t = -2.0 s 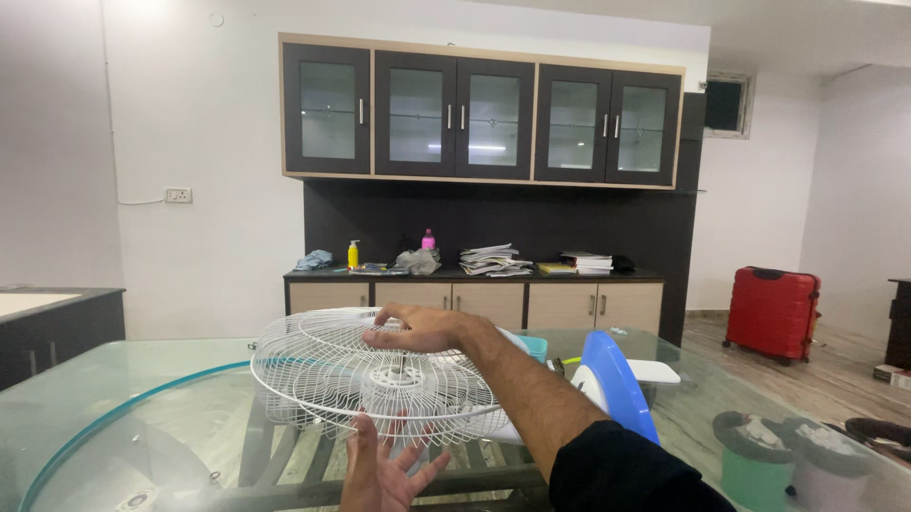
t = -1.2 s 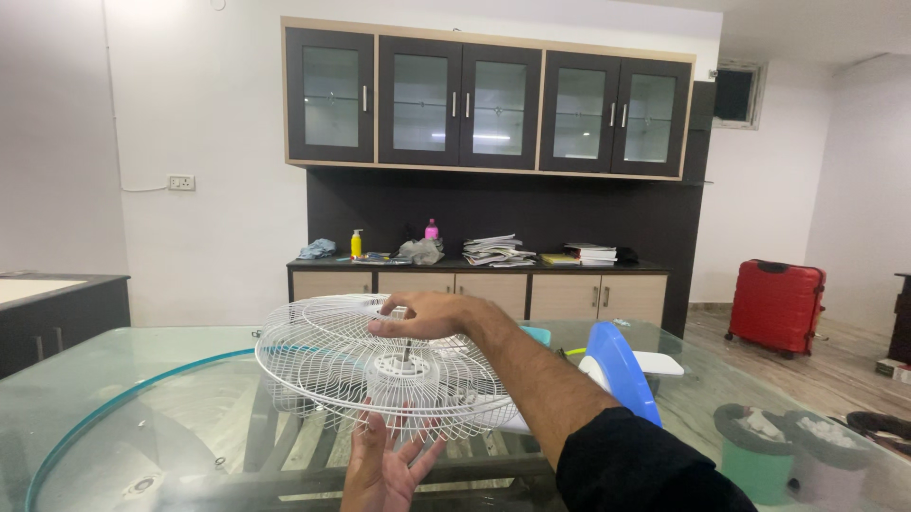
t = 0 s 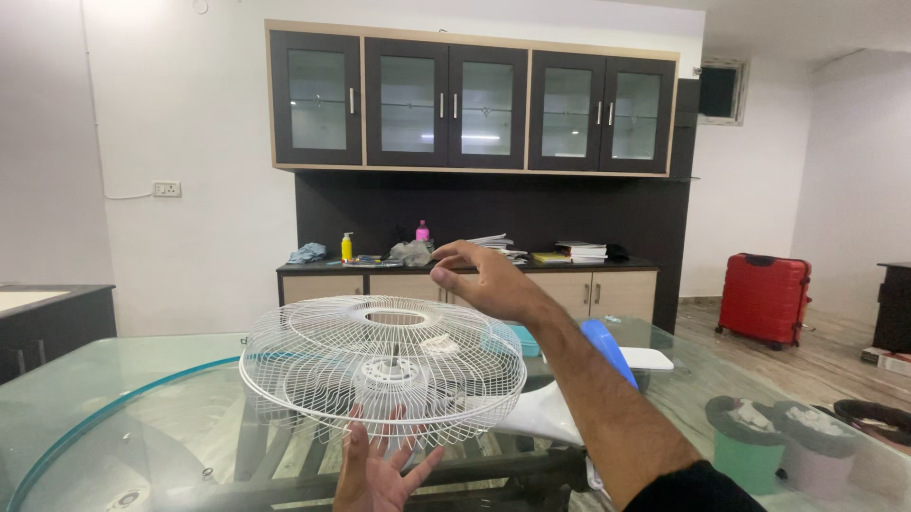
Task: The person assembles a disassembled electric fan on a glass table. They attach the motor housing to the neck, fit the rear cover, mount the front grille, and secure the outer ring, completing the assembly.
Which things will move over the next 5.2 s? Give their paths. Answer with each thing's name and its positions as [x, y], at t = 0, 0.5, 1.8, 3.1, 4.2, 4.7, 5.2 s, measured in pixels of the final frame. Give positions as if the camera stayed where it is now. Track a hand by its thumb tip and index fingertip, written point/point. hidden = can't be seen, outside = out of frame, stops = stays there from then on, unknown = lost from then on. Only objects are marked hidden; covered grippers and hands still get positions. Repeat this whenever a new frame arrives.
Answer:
teal plastic fan rim ring: [142, 388] [142, 388] [142, 388] [142, 388] [142, 388] [142, 388] [166, 291]
left hand: [359, 416]/[360, 406] [364, 415]/[368, 409] [364, 419]/[377, 397] [362, 410]/[375, 398] [277, 443]/[348, 444] unknown
right hand: [433, 276]/[437, 258] [464, 263]/[464, 247] [392, 467]/[422, 437] [404, 476]/[427, 432] [404, 464]/[429, 427] [406, 467]/[430, 442] [416, 469]/[435, 457]

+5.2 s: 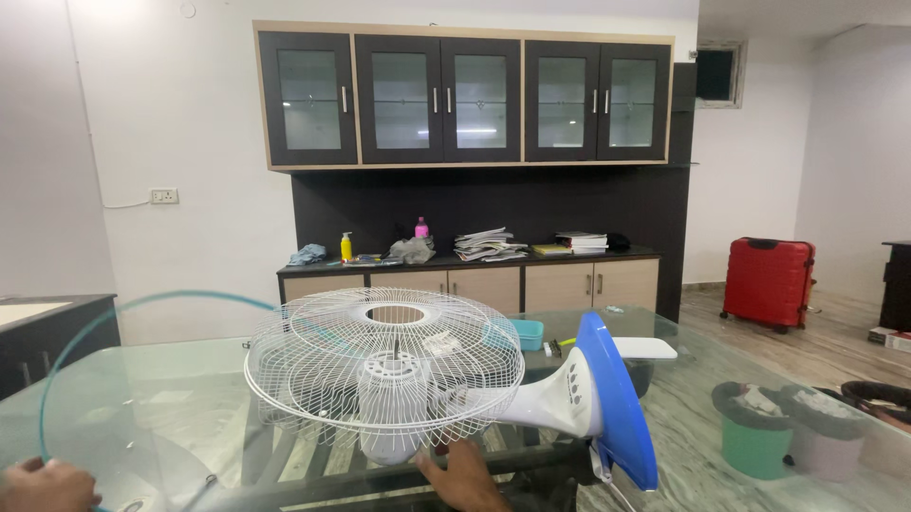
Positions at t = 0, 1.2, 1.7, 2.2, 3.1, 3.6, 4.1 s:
teal plastic fan rim ring: [164, 296] [373, 17] outside [549, 9] [338, 242] [365, 294] [388, 295]
left hand: [50, 449]/[21, 458] [179, 115]/[171, 106] [32, 28]/[23, 6] [54, 128]/[43, 111] [163, 337]/[154, 326] [203, 393]/[195, 377] [240, 403]/[231, 386]
right hand: [420, 462]/[439, 450] [475, 242]/[496, 211] [504, 191]/[569, 144] [575, 157]/[581, 173] [516, 277]/[511, 285] [533, 328]/[525, 332] [531, 340]/[537, 325]

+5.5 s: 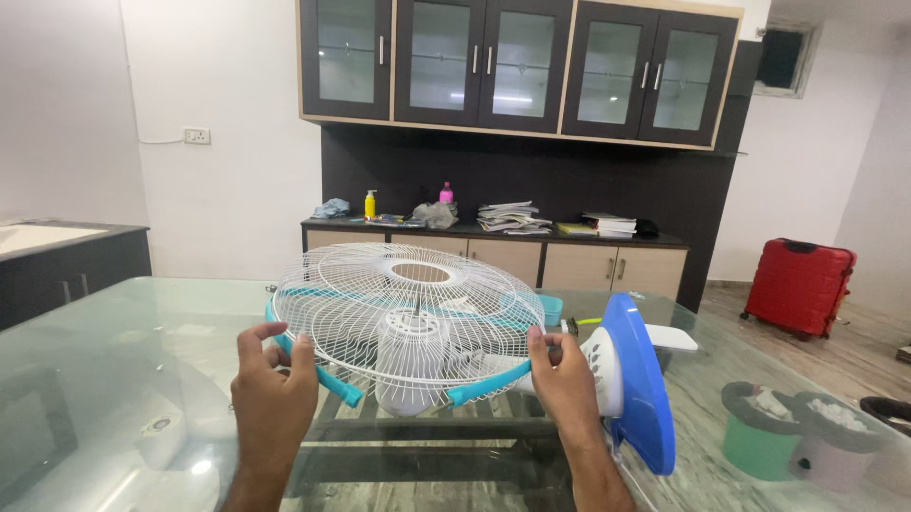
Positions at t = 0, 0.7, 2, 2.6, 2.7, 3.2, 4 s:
teal plastic fan rim ring: [413, 309] [416, 339] [414, 228] [414, 235] [415, 238] [417, 238] [422, 239]
left hand: [303, 339]/[280, 329] [353, 356]/[327, 348] [245, 347]/[237, 327] [328, 363]/[313, 341] [331, 361]/[314, 341] [353, 370]/[326, 352] [363, 382]/[346, 336]
right hand: [531, 332]/[541, 346] [526, 333]/[541, 347] [565, 353]/[566, 339] [546, 350]/[547, 335] [546, 349]/[549, 336] [544, 345]/[554, 333] [538, 340]/[541, 340]

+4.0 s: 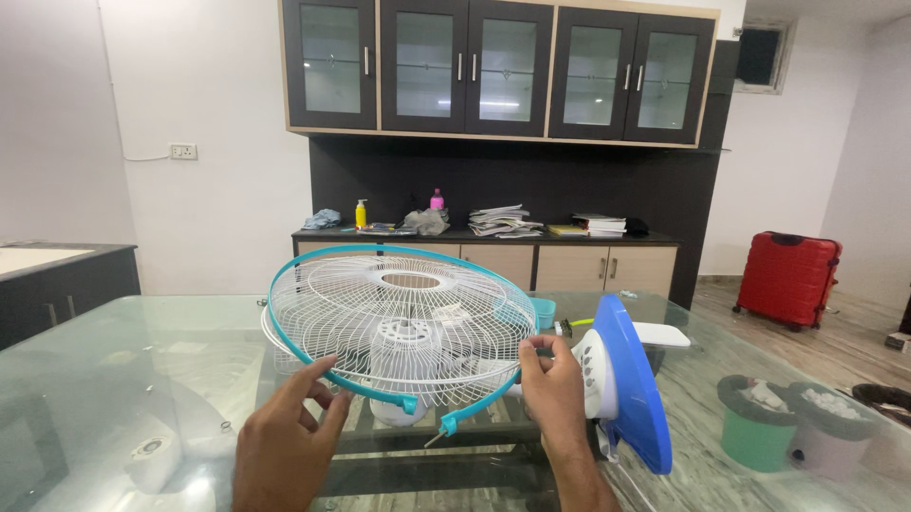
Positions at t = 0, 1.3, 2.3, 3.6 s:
teal plastic fan rim ring: [403, 250] [403, 259] [405, 269] [405, 260]
left hand: [348, 397]/[330, 352] [374, 402]/[359, 367] [362, 402]/[357, 368] [378, 401]/[373, 370]

